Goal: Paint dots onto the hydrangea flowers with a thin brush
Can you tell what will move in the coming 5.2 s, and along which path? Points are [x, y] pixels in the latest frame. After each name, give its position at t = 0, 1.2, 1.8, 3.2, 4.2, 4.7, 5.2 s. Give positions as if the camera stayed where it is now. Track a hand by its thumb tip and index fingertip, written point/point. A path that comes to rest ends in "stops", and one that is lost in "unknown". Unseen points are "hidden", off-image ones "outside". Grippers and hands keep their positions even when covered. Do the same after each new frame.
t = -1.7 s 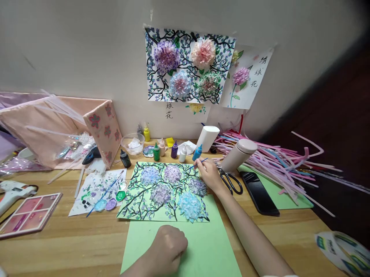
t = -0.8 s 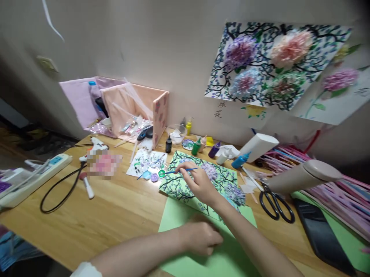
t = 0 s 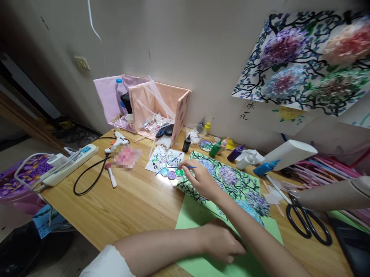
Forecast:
thin blue paintbrush: [187, 168] [281, 181] [282, 183] [184, 172] [293, 178] [283, 182] [282, 182]
left hand: [233, 255]/[231, 253] [232, 244]/[230, 246] [234, 244]/[232, 246] [242, 260]/[232, 251] [223, 245]/[233, 253] [248, 254]/[231, 252] [248, 260]/[230, 254]
right hand: [185, 167]/[180, 170] [283, 180]/[271, 180] [283, 180]/[271, 180] [179, 173]/[176, 175] [287, 173]/[279, 174] [277, 179]/[269, 178] [274, 178]/[267, 178]

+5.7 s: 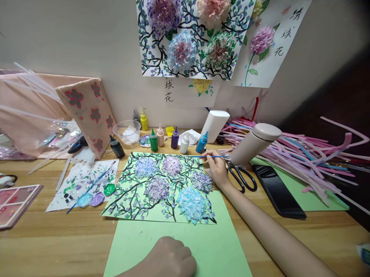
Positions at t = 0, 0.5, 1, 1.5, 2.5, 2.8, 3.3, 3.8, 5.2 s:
thin blue paintbrush: [212, 156] [212, 159] [122, 210] [83, 196] [213, 155] [212, 154] stops
left hand: [195, 263]/[181, 273] [187, 267]/[182, 274] outside outside [185, 271]/[182, 276] [190, 265]/[182, 274] [190, 268]/[182, 275] [191, 269]/[182, 276] [189, 265]/[183, 274]
right hand: [208, 155]/[204, 157] [210, 157]/[204, 158] [120, 209]/[101, 213] [80, 199]/[77, 203] [208, 153]/[204, 154] [204, 154]/[199, 154] [202, 155]/[196, 155] [202, 155]/[197, 155] [204, 154]/[200, 154]

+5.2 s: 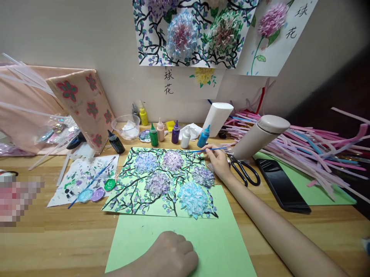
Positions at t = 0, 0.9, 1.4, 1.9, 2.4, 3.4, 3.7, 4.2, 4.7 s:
thin blue paintbrush: [212, 149] [215, 149] [215, 149] [217, 149] [217, 150] [81, 193] [68, 198] [85, 189] [221, 154]
left hand: [191, 258]/[184, 267] [191, 257]/[184, 267] [192, 259]/[183, 267] [194, 258]/[184, 267] [195, 261]/[183, 268] outside [188, 273]/outside [186, 273]/[185, 276] [182, 263]/[183, 267]
right hand: [205, 148]/[202, 149] [214, 146]/[211, 149] [215, 146]/[212, 149] [219, 147]/[215, 150] [219, 147]/[215, 151] [69, 197]/[75, 209] [56, 203]/[69, 209] [81, 189]/[82, 198] [222, 151]/[216, 155]

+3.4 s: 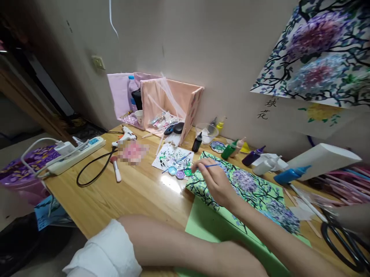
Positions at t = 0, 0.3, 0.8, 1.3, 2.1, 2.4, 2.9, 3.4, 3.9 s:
thin blue paintbrush: [203, 166] [184, 165] [201, 164] [328, 201] [320, 199] [321, 200] stops
left hand: outside outside outside [245, 274]/outside outside outside outside [253, 276]/outside [257, 273]/outside
right hand: [200, 165]/[193, 174] [180, 164]/[179, 171] [201, 164]/[196, 169] [332, 199]/[317, 198] [313, 194]/[300, 194] [315, 195]/[302, 195] [317, 195]/[303, 195] [325, 197]/[309, 196] [322, 196]/[308, 197]

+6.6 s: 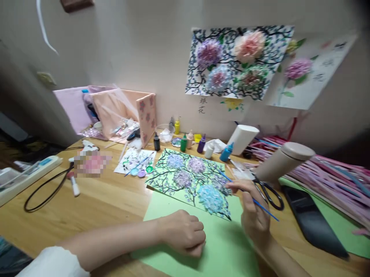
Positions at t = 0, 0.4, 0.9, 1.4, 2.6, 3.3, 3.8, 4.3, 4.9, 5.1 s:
thin blue paintbrush: [249, 196] [143, 162] [137, 165] [170, 162] [239, 171] [242, 172] [243, 172] [150, 167] [136, 168] [136, 168]
left hand: [200, 244]/[193, 241] [190, 245]/[180, 239] [192, 246]/[182, 239] [188, 237]/[179, 235] [188, 222]/[182, 227] [187, 222]/[182, 228] [187, 225]/[182, 229] [191, 242]/[186, 241] [192, 248]/[185, 246] [192, 248]/[184, 246]
right hand: [243, 193]/[228, 187] [138, 161]/[136, 168] [133, 164]/[133, 170] [167, 160]/[162, 165] [237, 171]/[233, 170] [239, 170]/[235, 170] [241, 171]/[236, 170] [144, 169]/[141, 171] [136, 170]/[134, 172] [136, 169]/[134, 172]

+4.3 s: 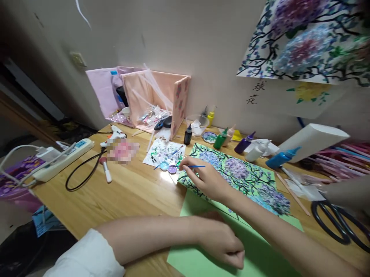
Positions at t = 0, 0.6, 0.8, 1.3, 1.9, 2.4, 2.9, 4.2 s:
thin blue paintbrush: [192, 166] [170, 163] [171, 163] [176, 162] [324, 179] [319, 191] [314, 192] [315, 191]
left hand: [237, 261]/[229, 257] [240, 270]/[229, 264] [240, 270]/[229, 264] [241, 266]/[230, 259] [232, 246]/[223, 245] [233, 239]/[229, 244] stops
right hand: [186, 167]/[180, 169] [171, 165]/[168, 167] [171, 164]/[168, 167] [173, 164]/[171, 166] [311, 175]/[294, 168] [312, 188]/[298, 183] [305, 188]/[292, 184] [309, 189]/[294, 185]

